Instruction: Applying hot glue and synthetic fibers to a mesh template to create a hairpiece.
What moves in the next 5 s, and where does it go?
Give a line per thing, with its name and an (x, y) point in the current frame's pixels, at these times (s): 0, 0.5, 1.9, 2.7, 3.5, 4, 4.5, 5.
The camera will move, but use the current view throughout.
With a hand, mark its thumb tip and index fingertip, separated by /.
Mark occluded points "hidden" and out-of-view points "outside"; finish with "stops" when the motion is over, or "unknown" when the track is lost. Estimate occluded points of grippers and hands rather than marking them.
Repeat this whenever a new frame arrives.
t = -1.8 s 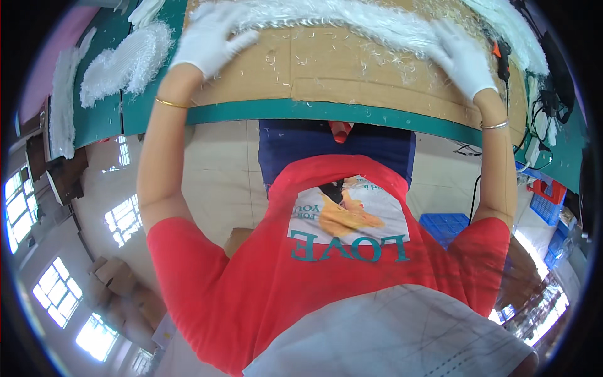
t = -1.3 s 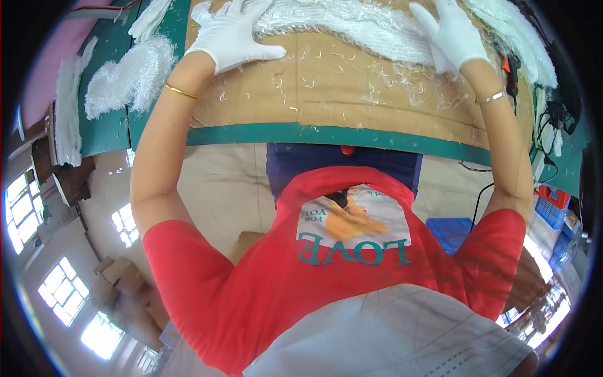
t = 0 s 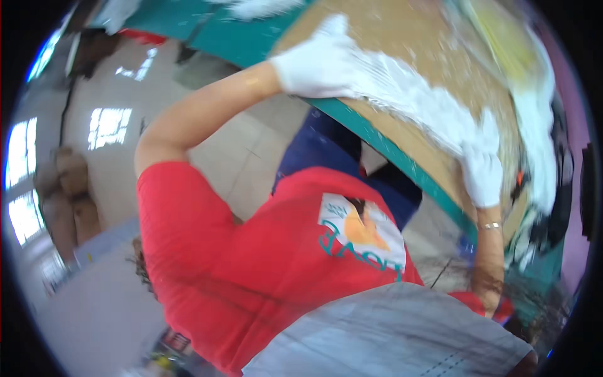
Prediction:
white furry mustache-shaped fabric piece: (419, 99) (422, 106) (420, 96) (409, 88) (410, 94) (388, 84) stops
left hand: (351, 85)/(357, 74) (368, 85)/(375, 64) (364, 90)/(363, 44) (431, 178)/(457, 144) (431, 68)/(453, 38) (204, 38)/(183, 30) unknown
right hand: (468, 159)/(470, 142) (458, 157)/(468, 138) (464, 88)/(472, 67) (477, 132)/(477, 127) (448, 131)/(451, 128) (456, 48)/(461, 40) outside outside

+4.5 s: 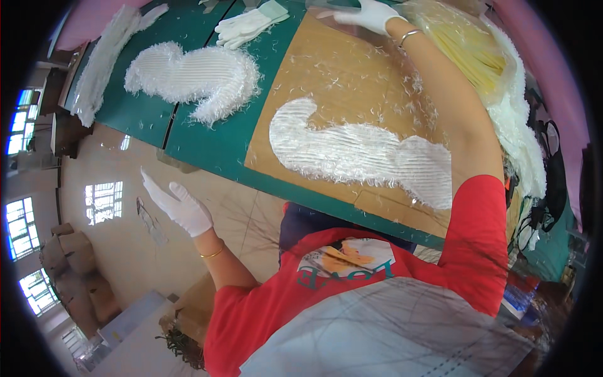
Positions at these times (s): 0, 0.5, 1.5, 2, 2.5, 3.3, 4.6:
clear plastic mustache template: (353, 33) (357, 23) (402, 40) hidden hidden (430, 187) (404, 174)
right hand: (356, 6)/outside outside (524, 177)/(527, 168) (497, 121)/(491, 94) (533, 176)/(535, 146) (535, 235)/(536, 223) (487, 217)/(483, 203)

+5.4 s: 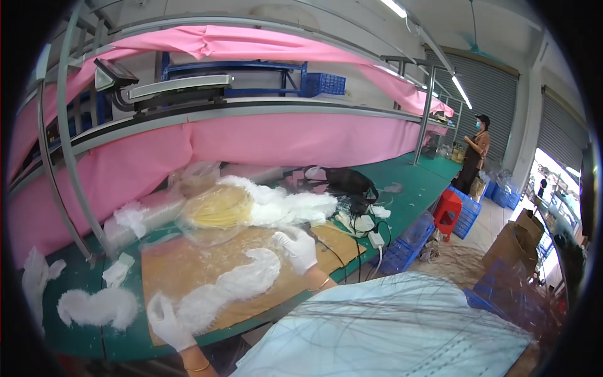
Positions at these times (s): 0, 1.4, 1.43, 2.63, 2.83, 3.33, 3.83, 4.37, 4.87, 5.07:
clear plastic mustache template: (226, 278) (227, 305) (227, 305) (235, 303) (233, 302) (228, 297) stops
left hand: (164, 298)/(160, 294) (181, 330)/(156, 322) (180, 330)/(155, 322) (224, 322)/(211, 305) (238, 322)/(228, 304) (232, 329)/(223, 308) (229, 332)/(218, 310) (227, 331)/(219, 311) (229, 326)/(221, 308) (236, 322)/(225, 302)
right hand: (277, 234)/(280, 222) (291, 264)/(292, 253) (291, 264)/(293, 253) (285, 273)/(287, 261) (284, 276)/(285, 265) (282, 274)/(280, 263) (276, 266)/(276, 255) (279, 275)/(283, 263) (248, 293)/(232, 281) (243, 262)/(238, 251)

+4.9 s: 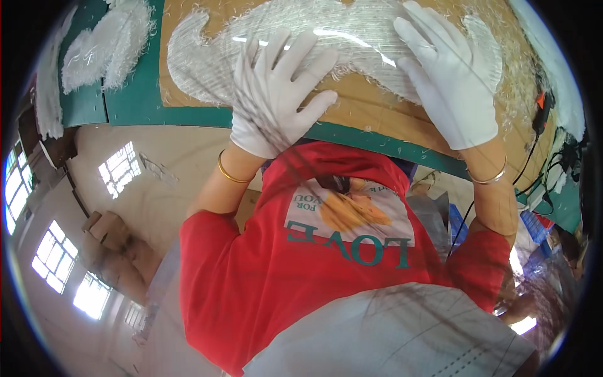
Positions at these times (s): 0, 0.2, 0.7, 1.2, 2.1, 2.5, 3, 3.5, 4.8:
clear plastic mustache template: (344, 40) (353, 42) (364, 48) (353, 42) (346, 42) (349, 39) (354, 42) (354, 40) (336, 51)
left hand: (321, 93)/(331, 53) (338, 102)/(348, 58) (384, 126)/(398, 82) (399, 125)/(414, 69) (404, 131)/(410, 69) (403, 129)/(418, 76) (404, 128)/(419, 78) (403, 127)/(414, 74) (366, 111)/(360, 81)
right hand: (402, 59)/(393, 21) (451, 21)/outside (441, 22)/(439, 10) (439, 25)/(440, 19) (425, 12)/(431, 14) (413, 15)/(421, 7) outside (389, 3)/(390, 1) (283, 9)/(280, 9)

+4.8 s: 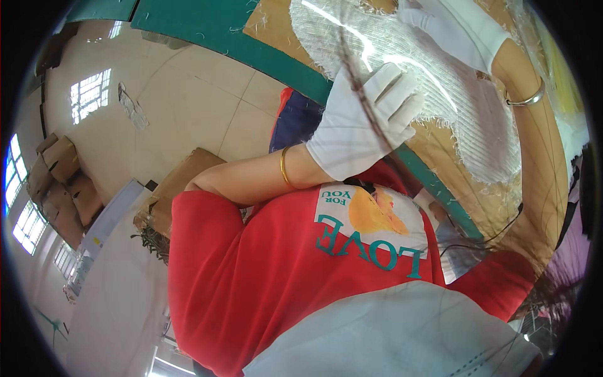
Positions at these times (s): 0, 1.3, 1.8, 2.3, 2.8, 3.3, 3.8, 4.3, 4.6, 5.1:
clear plastic mustache template: (413, 68) (423, 75) (426, 76) (433, 80) (403, 69) (394, 69) (405, 75) (409, 76) (411, 77) (404, 75)
black and orange hot glue gun: hidden (528, 183) (541, 221) (526, 128) (479, 111) (450, 101) (459, 106) (452, 109) (455, 107) (440, 109)
left hand: (404, 128)/(415, 101) (392, 89)/(403, 67) (404, 81)/(410, 61) (405, 92)/(415, 70) (372, 93)/(378, 60) (366, 90)/(374, 70) (386, 108)/(391, 78) (380, 113)/(400, 94) (384, 114)/(402, 93) (379, 116)/(393, 99)
right hand: (393, 8)/(385, 4) (519, 180)/(525, 185) (531, 205)/(540, 198) (503, 138)/(502, 115) (457, 119)/(459, 99) (421, 123)/(417, 102) (426, 112)/(429, 98) (418, 110)/(433, 105) (418, 112)/(433, 109) (405, 116)/(422, 109)

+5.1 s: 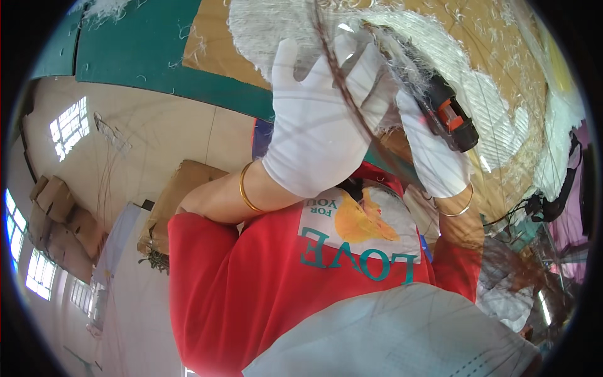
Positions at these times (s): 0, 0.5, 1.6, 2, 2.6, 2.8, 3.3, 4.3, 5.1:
clear plastic mustache template: (382, 55) (380, 54) (390, 61) (396, 59) (394, 60) (389, 59) (397, 62) stops
black and orange hot glue gun: (429, 92) (425, 92) (442, 91) (442, 89) (437, 81) (444, 87) stops
left hand: (358, 108)/(371, 85) (367, 111)/(376, 92) (343, 68)/outside (369, 58)/outside (362, 70)/outside (355, 51)/outside (357, 64)/outside (365, 71)/(437, 8) (346, 56)/(425, 4)
right hand: (388, 104)/(407, 93) (398, 111)/(406, 91) (399, 95)/(419, 95) (421, 114)/(412, 82) (421, 110)/(413, 77) (422, 111)/(415, 82) (424, 110)/(417, 82) (423, 112)/(416, 83) (413, 103)/(415, 84)

